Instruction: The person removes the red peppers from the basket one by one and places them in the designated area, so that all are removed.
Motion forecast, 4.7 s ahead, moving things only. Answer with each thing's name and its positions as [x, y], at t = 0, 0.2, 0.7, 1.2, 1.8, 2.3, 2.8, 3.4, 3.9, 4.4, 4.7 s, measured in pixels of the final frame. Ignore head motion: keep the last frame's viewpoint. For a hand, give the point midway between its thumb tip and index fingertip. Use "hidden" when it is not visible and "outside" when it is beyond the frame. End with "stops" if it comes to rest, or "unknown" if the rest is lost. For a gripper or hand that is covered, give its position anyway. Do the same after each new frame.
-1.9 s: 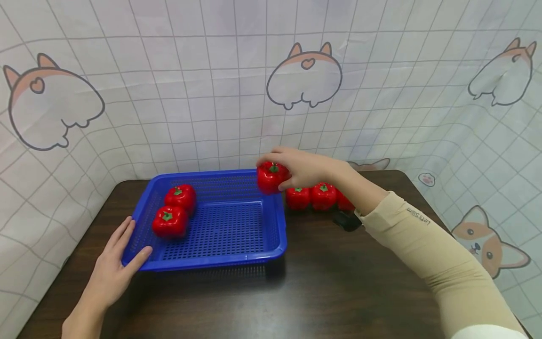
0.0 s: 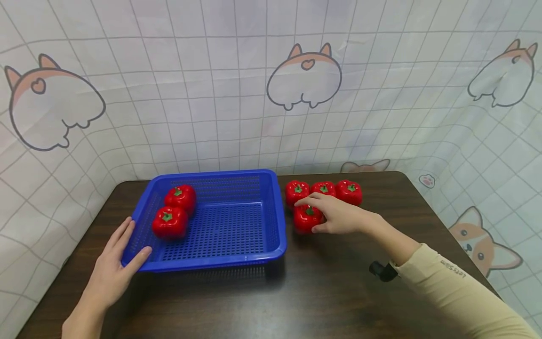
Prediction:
right hand: [303, 217] [301, 218] [300, 217] [301, 214] [293, 194] [267, 185] [238, 182] [203, 196] [174, 216] [171, 224] [169, 226]

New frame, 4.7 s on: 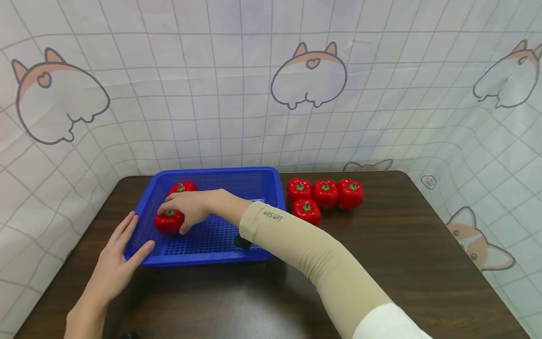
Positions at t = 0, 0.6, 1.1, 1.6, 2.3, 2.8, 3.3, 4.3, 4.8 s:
red bell pepper: [169, 221] [178, 228] [191, 230] [209, 230] [224, 216] [242, 211] [265, 204] [321, 196] [339, 207]
right hand: [172, 223] [176, 229] [187, 230] [204, 230] [222, 217] [239, 212] [261, 206] [314, 195] [333, 206]

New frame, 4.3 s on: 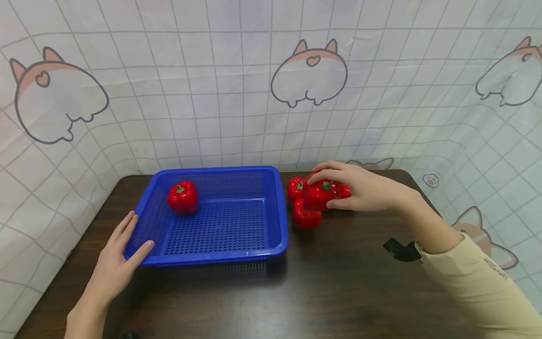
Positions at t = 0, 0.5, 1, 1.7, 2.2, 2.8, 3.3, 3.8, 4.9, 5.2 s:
red bell pepper: [322, 195] [341, 205] [341, 218] [337, 220] [334, 215] stops
right hand: [315, 194] [334, 205] [333, 218] [332, 219] [331, 215] [329, 205] [310, 187] [275, 174] [197, 186] [189, 193]

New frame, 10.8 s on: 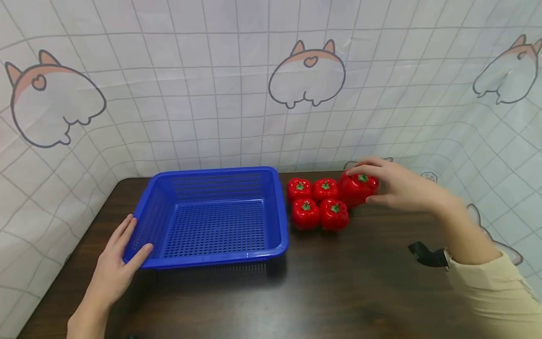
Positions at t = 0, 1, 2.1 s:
red bell pepper: [358, 187] [369, 214] [361, 214]
right hand: [352, 187] [362, 212] [357, 212]

